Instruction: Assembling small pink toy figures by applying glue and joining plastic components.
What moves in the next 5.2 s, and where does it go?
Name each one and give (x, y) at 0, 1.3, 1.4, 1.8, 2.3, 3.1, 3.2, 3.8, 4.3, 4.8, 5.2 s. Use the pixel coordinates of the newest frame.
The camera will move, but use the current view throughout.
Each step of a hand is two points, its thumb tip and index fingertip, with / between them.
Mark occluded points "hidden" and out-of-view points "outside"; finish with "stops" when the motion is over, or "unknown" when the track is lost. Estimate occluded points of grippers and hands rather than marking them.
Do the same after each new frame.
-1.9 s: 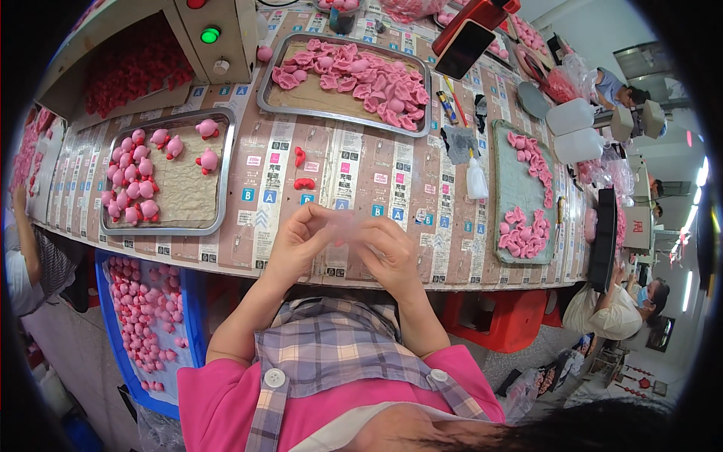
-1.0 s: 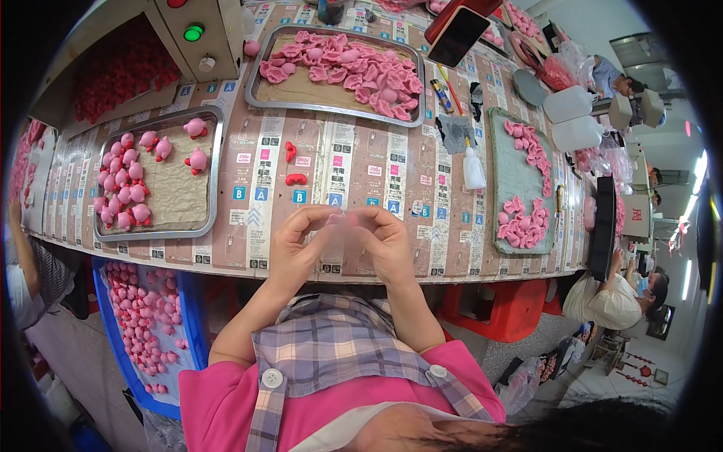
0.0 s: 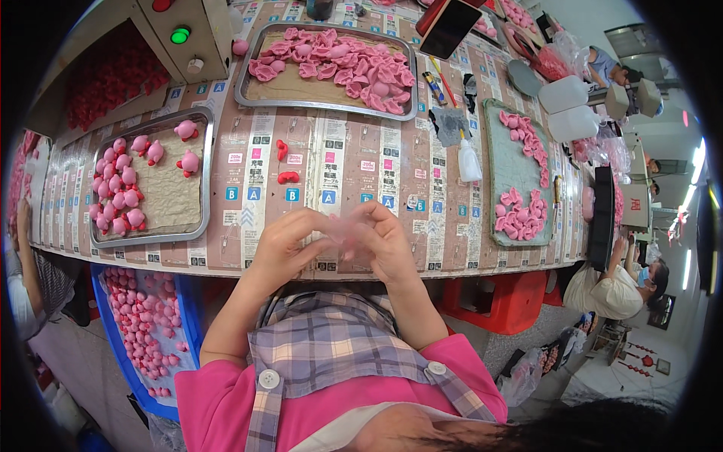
pink toy body shell: (343, 232) (332, 207) (322, 206) (331, 215) (337, 221) (339, 224) (339, 224) (336, 224) (335, 223) (332, 219) (330, 217)
red toy feet piece: hidden (326, 215) (320, 220) (323, 228) (327, 234) hidden hidden hidden hidden (325, 233) (325, 231)
white glue bottle: (469, 162) (469, 162) (469, 162) (468, 159) (433, 218) (379, 247) (381, 249) (397, 238) (392, 234) (411, 237) (405, 240)
left hand: (332, 242)/(335, 224) (337, 222)/(336, 195) (325, 222)/(325, 191) (331, 234)/(330, 197) (337, 239)/(338, 206) (340, 245)/(341, 209) (339, 245)/(341, 208) (338, 242)/(334, 209) (338, 241)/(334, 209) (337, 241)/(329, 205) unknown
right hand: (353, 230)/(349, 214) (347, 225)/(358, 204) (391, 200)/(402, 177) (459, 159)/(473, 165) (427, 241)/(456, 200) (356, 264)/(395, 229) (357, 265)/(397, 230) (375, 253)/(415, 220) (367, 245)/(406, 218) (386, 247)/(427, 217) (379, 247)/(419, 223)

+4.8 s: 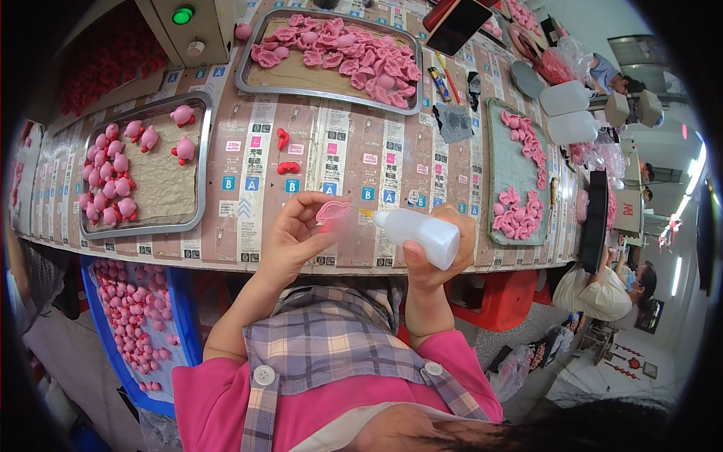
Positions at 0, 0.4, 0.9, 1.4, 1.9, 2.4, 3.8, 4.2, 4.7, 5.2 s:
pink toy body shell: (333, 212) (331, 210) (329, 208) (307, 198) (304, 189) (299, 192) (350, 227) (356, 228) (353, 227) (341, 230)
red toy feet piece: (327, 227) (326, 225) (326, 222) (311, 211) (306, 203) (298, 206) (343, 236) (348, 236) (339, 226) (350, 239)
white glue bottle: (420, 235) (415, 239) (427, 239) (462, 149) (469, 155) stops
pink domed toy half: hidden hidden hidden hidden (508, 193) (389, 184) (352, 222) (357, 222) (354, 225) (340, 227)
right hand: (392, 244)/(434, 214) (384, 244)/(426, 220) (408, 240)/(442, 219) (457, 149)/(466, 147) (509, 190)/(508, 185) (385, 193)/(387, 183) (364, 237)/(366, 213) (364, 237)/(372, 214) (353, 241)/(354, 201) (332, 249)/(348, 207)

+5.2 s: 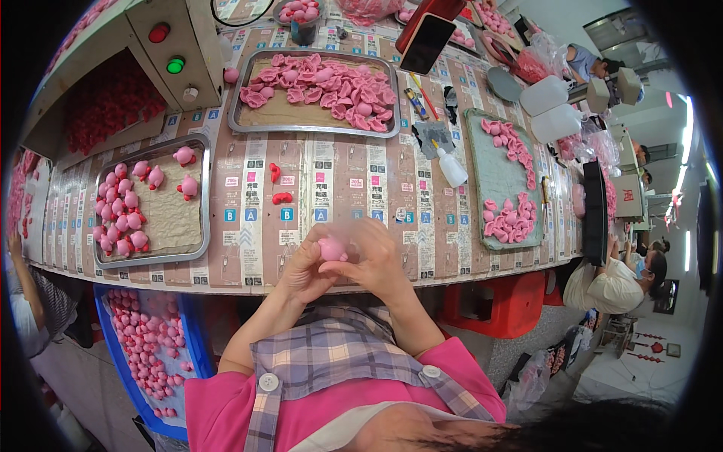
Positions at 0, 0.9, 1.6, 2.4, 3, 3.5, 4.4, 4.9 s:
pink toy body shell: (332, 250) (333, 253) (337, 271) (336, 259) (335, 253) (337, 256) (328, 259) (324, 260)
red toy feet piece: (341, 258) (342, 262) (349, 279) (344, 270) (327, 254) (327, 257) (316, 250) (315, 246)
pink domed toy half: (331, 247) (332, 251) (336, 270) (335, 257) (337, 253) (338, 256) (330, 260) (325, 261)
left hand: (313, 243)/(329, 230) (315, 241)/(342, 218) (321, 262)/(350, 237) (319, 245)/(349, 230) (347, 268)/(328, 211) (344, 269)/(341, 221) (327, 260)/(330, 211) (313, 252)/(336, 223)
right hand: (324, 268)/(336, 229) (322, 270)/(329, 238) (325, 285)/(327, 255) (326, 280)/(332, 242) (341, 266)/(341, 243) (340, 273)/(341, 258) (329, 272)/(336, 261) (325, 283)/(334, 255)

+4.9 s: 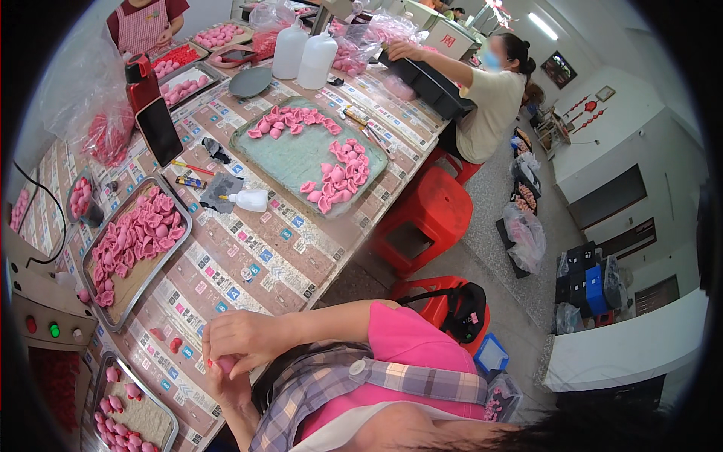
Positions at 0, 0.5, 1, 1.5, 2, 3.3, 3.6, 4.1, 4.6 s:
pink toy body shell: (225, 365) (226, 365) (229, 367) (231, 365) (231, 364) (221, 357) (223, 336) (219, 346) (227, 348)
red toy feet piece: (210, 363) (212, 364) (213, 364) (215, 362) (215, 361) (210, 355) (218, 336) (230, 342) hidden
pink domed toy half: (226, 365) (227, 365) (230, 367) (232, 365) (232, 364) (223, 358) (227, 336) (218, 344) (228, 346)
left hand: (212, 368)/(214, 330) (212, 367)/(219, 337) (215, 367)/(221, 340) (217, 365)/(222, 336) (216, 361)/(220, 334) (216, 352)/(201, 323) (239, 334)/(200, 310) (243, 343)/(204, 319) (245, 348)/(205, 322)
right hand: (238, 379)/(220, 359) (239, 381)/(223, 358) (244, 383)/(227, 360) (245, 380)/(228, 357) (245, 379)/(227, 356) (234, 364)/(225, 350) (238, 340)/(221, 322) (241, 353)/(225, 334) (247, 351)/(233, 332)

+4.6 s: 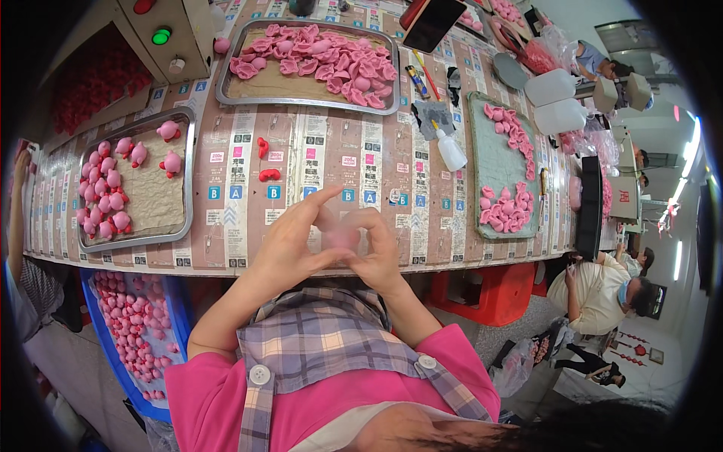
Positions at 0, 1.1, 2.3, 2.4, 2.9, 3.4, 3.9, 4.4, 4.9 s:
pink toy body shell: (341, 237) (130, 188) stops
pink domed toy half: (341, 236) (129, 187) stops
red toy feet piece: (269, 174) (280, 178) (339, 202) (343, 203) (342, 212) (341, 221) (340, 230) (310, 220) (310, 229)
pink toy body shell: hidden hidden (324, 201) (328, 204) (336, 215) (336, 222) (333, 224) (310, 208) (320, 218)
left hand: (344, 249)/(338, 193) (258, 78)/(254, 68) (329, 208)/(330, 192) (331, 213)/(332, 196) (333, 224)/(331, 206) (335, 234)/(335, 211) (333, 239)/(336, 209) (313, 217)/(312, 186) (320, 235)/(320, 203)
right hand: (336, 250)/(346, 226) (281, 184)/(288, 177) (340, 216)/(346, 209) (344, 215)/(351, 204) (346, 220)/(345, 195) (346, 221)/(345, 203) (345, 236)/(346, 219) (451, 156)/(464, 148) (444, 158)/(456, 161)

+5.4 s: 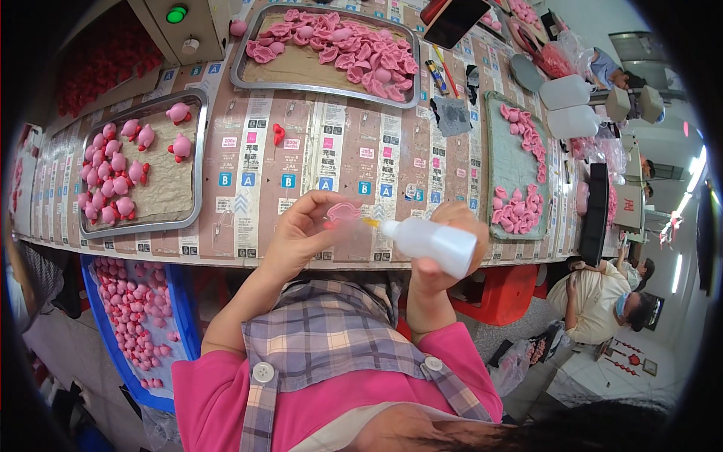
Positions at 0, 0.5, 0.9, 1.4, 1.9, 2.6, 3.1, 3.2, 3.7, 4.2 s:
white glue bottle: (433, 244) (403, 246) (402, 249) (421, 251) (416, 238) (433, 241) (425, 244) (421, 245) (486, 204) (457, 145)
red toy feet piece: (332, 225) hidden hidden hidden hidden (336, 225) (335, 226) (335, 227) (332, 220) (317, 211)
pink toy body shell: (343, 214) (348, 217) (349, 219) (347, 218) (346, 215) (339, 211) (338, 212) (338, 212) (331, 206) (315, 197)
left hand: (347, 235)/(345, 199) (353, 239)/(351, 201) (353, 240)/(351, 202) (351, 238)/(346, 201) (354, 238)/(343, 197) (349, 235)/(340, 199) (348, 237)/(338, 198) (348, 237)/(338, 198) (341, 230)/(332, 191) (320, 217)/(312, 182)
right hand: (410, 269)/(445, 224) (374, 264)/(416, 226) (373, 263)/(409, 232) (394, 263)/(417, 238) (386, 251)/(426, 220) (405, 256)/(446, 223) (394, 254)/(433, 225) (390, 254)/(428, 227) (475, 201)/(495, 192) (457, 145)/(474, 138)

